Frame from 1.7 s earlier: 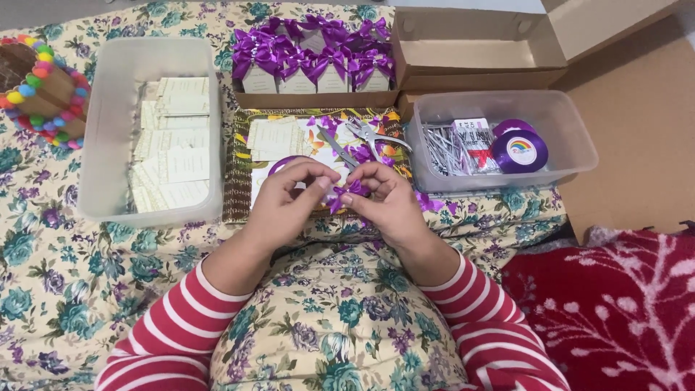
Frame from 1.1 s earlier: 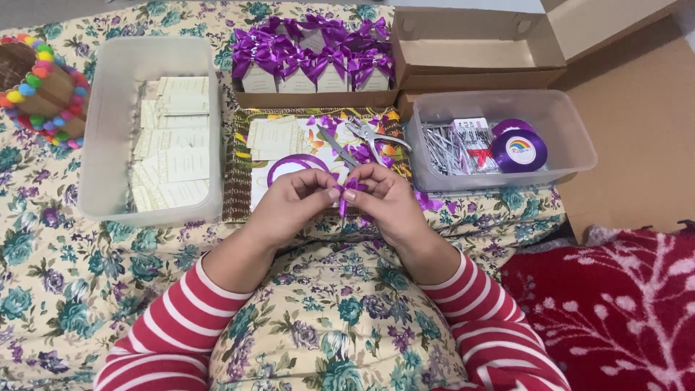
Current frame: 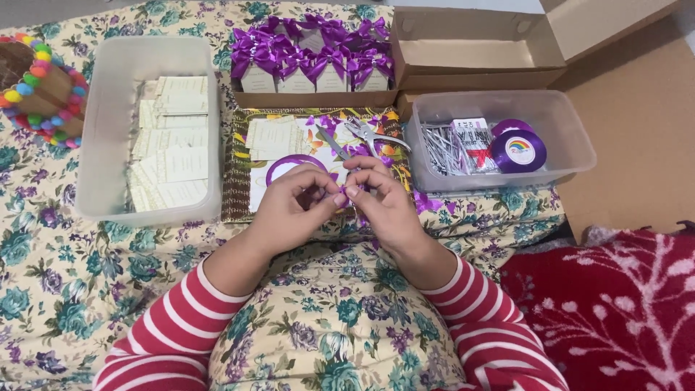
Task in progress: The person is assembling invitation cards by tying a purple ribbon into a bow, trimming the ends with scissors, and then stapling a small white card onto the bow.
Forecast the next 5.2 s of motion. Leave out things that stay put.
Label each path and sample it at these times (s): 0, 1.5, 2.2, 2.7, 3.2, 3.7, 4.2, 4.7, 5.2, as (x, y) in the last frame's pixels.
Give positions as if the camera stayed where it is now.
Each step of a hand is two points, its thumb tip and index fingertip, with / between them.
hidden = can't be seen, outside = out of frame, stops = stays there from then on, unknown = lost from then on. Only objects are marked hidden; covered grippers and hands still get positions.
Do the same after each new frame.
left hand: (338, 199)/(336, 194) (341, 197)/(339, 200) (338, 193)/(336, 184) (340, 200)/(334, 171) (340, 200)/(339, 161) (336, 200)/(333, 147) (342, 199)/(336, 148) (340, 191)/(341, 182) (342, 191)/(343, 191)
right hand: (347, 188)/(344, 192) (350, 193)/(353, 197) (344, 196)/(345, 193) (340, 203)/(343, 200) (340, 203)/(343, 201) (343, 202)/(345, 200) (341, 202)/(343, 200) (341, 200)/(343, 196) (342, 195)/(346, 192)

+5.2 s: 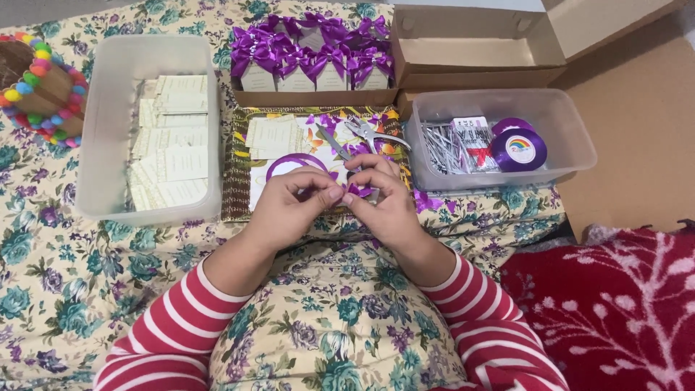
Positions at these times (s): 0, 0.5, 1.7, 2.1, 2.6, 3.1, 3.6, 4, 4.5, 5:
purple ribbon bow: (353, 192) (344, 193) (338, 185) (331, 182) (339, 182) (340, 181) (338, 179) (337, 177) (335, 183) (347, 203)
left hand: (342, 191)/(343, 190) (337, 183)/(341, 193) (340, 190)/(341, 184) (331, 176)/(330, 171) (335, 182)/(338, 183) (317, 172)/(330, 195) (332, 177)/(334, 174) (334, 177)/(331, 173) (334, 185)/(340, 180) (340, 206)/(350, 196)
right hand: (343, 194)/(347, 192) (343, 196)/(346, 194) (348, 186)/(346, 173) (342, 193)/(339, 192) (346, 190)/(356, 170) (344, 193)/(355, 166) (342, 195)/(355, 165) (351, 192)/(351, 176) (346, 191)/(340, 192) (353, 194)/(354, 186)

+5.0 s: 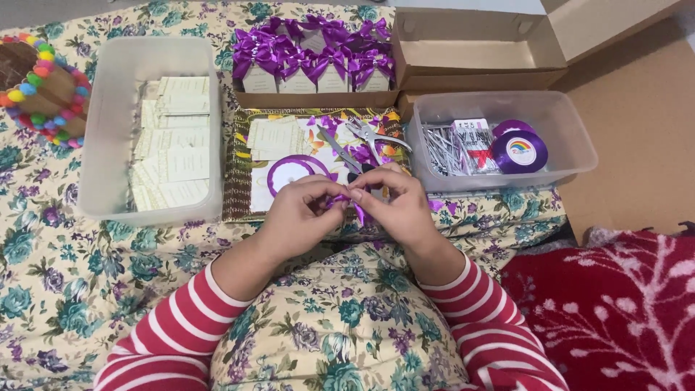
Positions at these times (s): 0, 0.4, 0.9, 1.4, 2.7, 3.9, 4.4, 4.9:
purple ribbon bow: (347, 203) (351, 204) (350, 199) (352, 197) (346, 191) (346, 182) (344, 183) (340, 173)
left hand: (341, 207)/(351, 197) (347, 205)/(351, 198) (346, 198)/(343, 183) (345, 191)/(351, 178) (339, 202)/(341, 195) (341, 197)/(341, 193) (324, 179)/(337, 177) (295, 172)/(303, 164)
right hand: (354, 195)/(355, 186) (375, 176)/(365, 167) (363, 182)/(354, 181) (359, 188)/(349, 185) (368, 177)/(358, 179) (357, 179)/(356, 184) (361, 177)/(361, 181) (355, 174)/(352, 169)

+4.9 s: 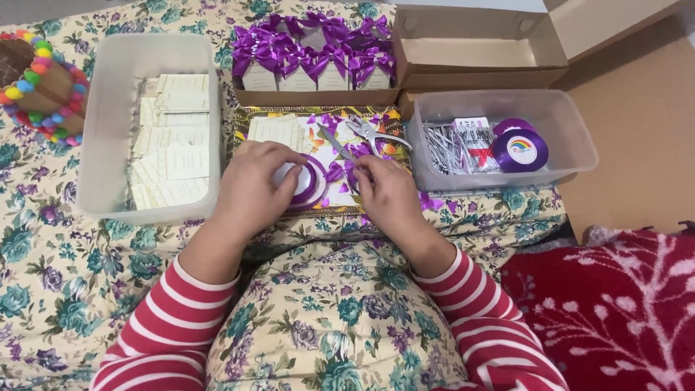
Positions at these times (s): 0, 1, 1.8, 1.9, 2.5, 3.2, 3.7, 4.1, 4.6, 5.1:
metal hole punch pliers: (372, 134) (372, 134) (372, 134) (372, 134) (370, 132) (380, 111) (380, 153) (369, 163) (369, 165) (384, 156)
small white printed card: (277, 130) (277, 130) (277, 130) (277, 130) (284, 130) (292, 129) (310, 150) (325, 157) (318, 156) (322, 163)
left hand: (296, 171)/(303, 163) (311, 156)/(297, 146) (304, 147)/(299, 127) (292, 144)/(285, 122) (294, 142)/(261, 106) (262, 126)/(261, 118) (304, 140)/(310, 122) (330, 147)/(325, 134) (323, 155)/(324, 132) (327, 171)/(324, 142)
right hand: (356, 173)/(353, 168) (372, 166)/(370, 145) (373, 169)/(366, 153) (372, 165)/(364, 149) (370, 161)/(362, 151) (363, 155)/(376, 143) (356, 166)/(379, 137) (358, 177)/(365, 147) (371, 171)/(379, 156) (417, 148)/(410, 146)

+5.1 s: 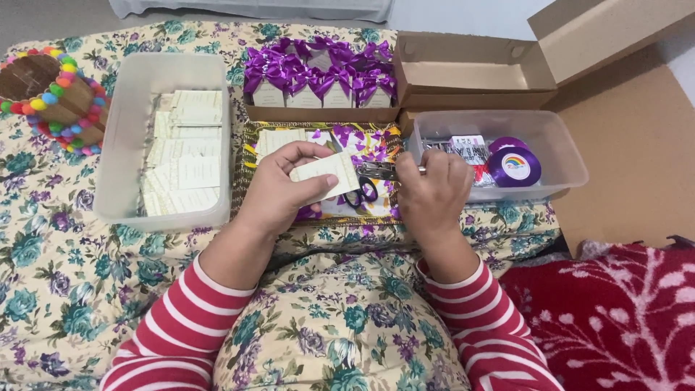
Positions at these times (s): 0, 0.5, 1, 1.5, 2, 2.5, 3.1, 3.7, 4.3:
purple ribbon bow: (338, 184) (338, 184) (338, 184) (338, 184) (338, 184) hidden hidden hidden (346, 153)
metal hole punch pliers: (384, 171) (378, 176) (377, 178) (377, 181) (390, 180) (403, 179) (403, 179) (403, 179) hidden
small white printed card: (327, 176) (331, 182) (332, 186) (332, 187) (312, 143) (314, 161) (317, 164) (316, 164) (321, 173)
left hand: (331, 184)/(328, 157) (338, 189)/(336, 164) (340, 191)/(338, 166) (339, 190)/(337, 168) (309, 140)/(305, 128) (307, 152)/(303, 143) (311, 155)/(307, 146) (314, 157)/(309, 147) (320, 164)/(319, 156)
right hand: (415, 164)/(409, 162) (405, 164)/(401, 170) (402, 165)/(401, 168) (402, 166)/(401, 173) (374, 182)/(377, 171) (335, 187)/(335, 178) (341, 191)/(342, 183) (343, 193)/(344, 184) (357, 158)/(356, 152)

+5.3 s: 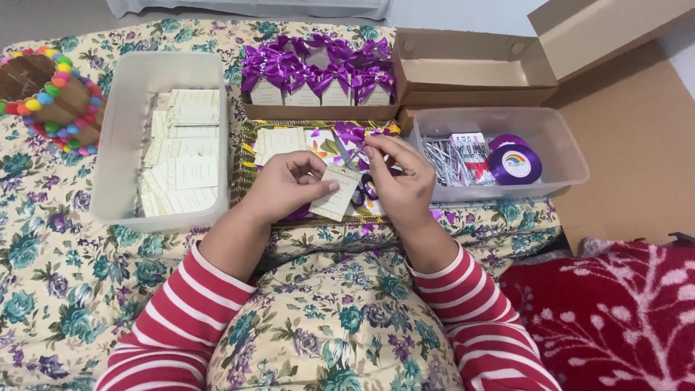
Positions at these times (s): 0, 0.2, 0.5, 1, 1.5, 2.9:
purple ribbon bow: (352, 143) (351, 144) (335, 153) (333, 159) (334, 160) (346, 154)
left hand: (328, 189)/(324, 179) (328, 188)/(324, 178) (330, 187)/(324, 177) (333, 187)/(327, 172) (333, 184)/(329, 161) (327, 172)/(326, 155)
right hand: (368, 147)/(365, 138) (367, 153)/(361, 146) (352, 161)/(345, 158) (352, 162)/(346, 159) (353, 162)/(345, 156) (361, 153)/(354, 146)

